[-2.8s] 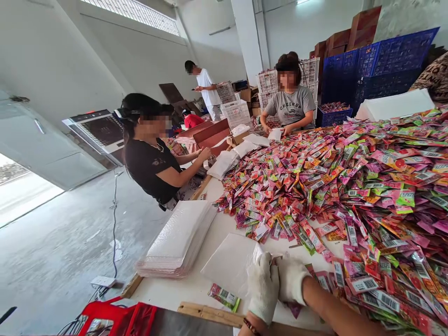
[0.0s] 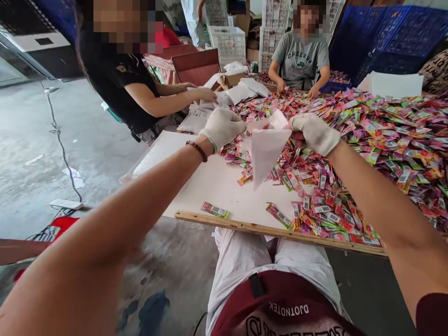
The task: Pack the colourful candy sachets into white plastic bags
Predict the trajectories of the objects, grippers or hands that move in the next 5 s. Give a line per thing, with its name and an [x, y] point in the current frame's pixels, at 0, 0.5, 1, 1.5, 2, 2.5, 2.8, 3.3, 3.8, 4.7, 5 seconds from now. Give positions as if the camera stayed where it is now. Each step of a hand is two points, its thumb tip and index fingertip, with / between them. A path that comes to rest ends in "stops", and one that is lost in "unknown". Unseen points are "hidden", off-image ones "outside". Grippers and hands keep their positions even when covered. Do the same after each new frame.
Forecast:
white bubble mailer bag: [266, 149] [264, 221] [253, 210] [250, 222] [252, 218] [247, 221] [247, 219] [240, 215] [204, 173] [206, 126] [206, 126]
left hand: [243, 132]/[241, 135] [250, 239]/[246, 242] [261, 251]/[261, 268] [238, 245]/[238, 254] [232, 250]/[232, 254] [215, 250]/[217, 241] [224, 254]/[235, 247] [232, 229]/[221, 233] [224, 158]/[226, 158] [272, 189]/[267, 175] [277, 195]/[270, 183]
right hand: [283, 131]/[295, 132] [285, 280]/[281, 284] [252, 243]/[252, 238] [227, 217]/[227, 194] [234, 262]/[232, 265] [309, 257]/[302, 253] [275, 241]/[263, 239] [263, 221]/[264, 215] [273, 210]/[266, 195] [326, 164]/[330, 148] [356, 159]/[357, 150]

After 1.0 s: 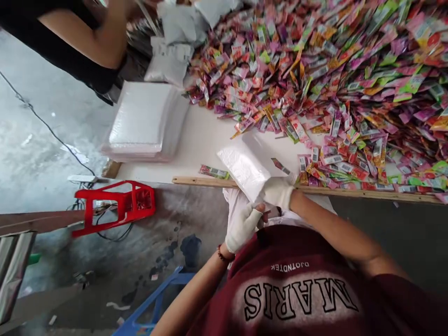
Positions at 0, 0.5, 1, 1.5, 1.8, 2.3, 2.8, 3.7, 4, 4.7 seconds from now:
white bubble mailer bag: [252, 166] [250, 178] [252, 174] [247, 177] [247, 175] [240, 171] [188, 127] [176, 59] stops
left hand: [263, 206]/[265, 220] [239, 202]/[241, 209] [233, 207]/[235, 209] [217, 207]/[217, 199] [226, 210]/[237, 203] [231, 187]/[220, 192] [193, 95]/[204, 98] [273, 140]/[267, 124] [279, 146]/[271, 133] [272, 145]/[262, 128]
right hand: [254, 199]/[254, 193] [222, 176]/[218, 150] [237, 217]/[236, 219] [314, 206]/[306, 203] [278, 195]/[265, 194] [265, 176]/[265, 170] [275, 164]/[266, 147] [346, 100]/[355, 74] [386, 90]/[390, 76] [320, 170]/[321, 152]

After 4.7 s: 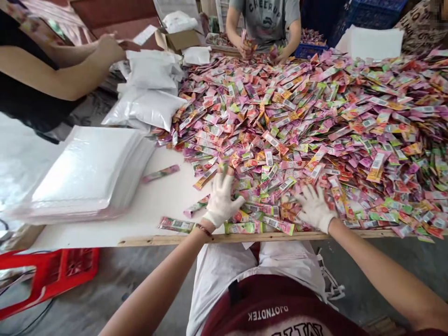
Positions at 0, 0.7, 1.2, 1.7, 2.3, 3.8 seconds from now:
bunch of colourful candy sachets: hidden hidden hidden [192, 189] hidden [185, 211]
left hand: [244, 191]/[233, 173] [230, 200]/[233, 199] [246, 220]/[252, 215] [198, 200]/[195, 189] unknown
right hand: [295, 209]/[294, 190] [279, 188]/[272, 186] [257, 203]/[250, 197] [278, 184]/[271, 176] [296, 182]/[291, 170] [305, 218]/[295, 206]

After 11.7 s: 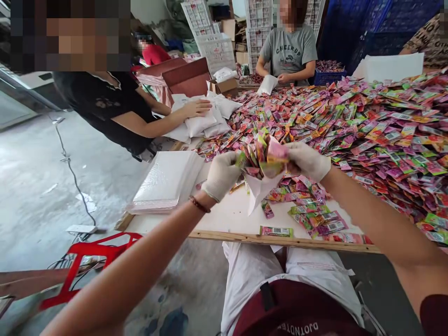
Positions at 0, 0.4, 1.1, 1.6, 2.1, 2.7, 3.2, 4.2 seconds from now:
white bubble mailer bag: [258, 187] [262, 157] [263, 226] [257, 224] [256, 229] [252, 217] [247, 219] [215, 140]
left hand: [248, 164]/[242, 170] [235, 144]/[230, 148] [246, 245]/[248, 263] [238, 258]/[238, 269] [224, 255]/[228, 262] [234, 243]/[232, 255] [232, 226]/[226, 239] [266, 221]/[270, 212]
right hand: [272, 155]/[280, 161] [272, 134]/[292, 137] [235, 218]/[229, 203] [248, 266]/[243, 257] [343, 287]/[337, 291] [275, 229]/[279, 239] [271, 217]/[267, 201] [308, 204]/[305, 198]

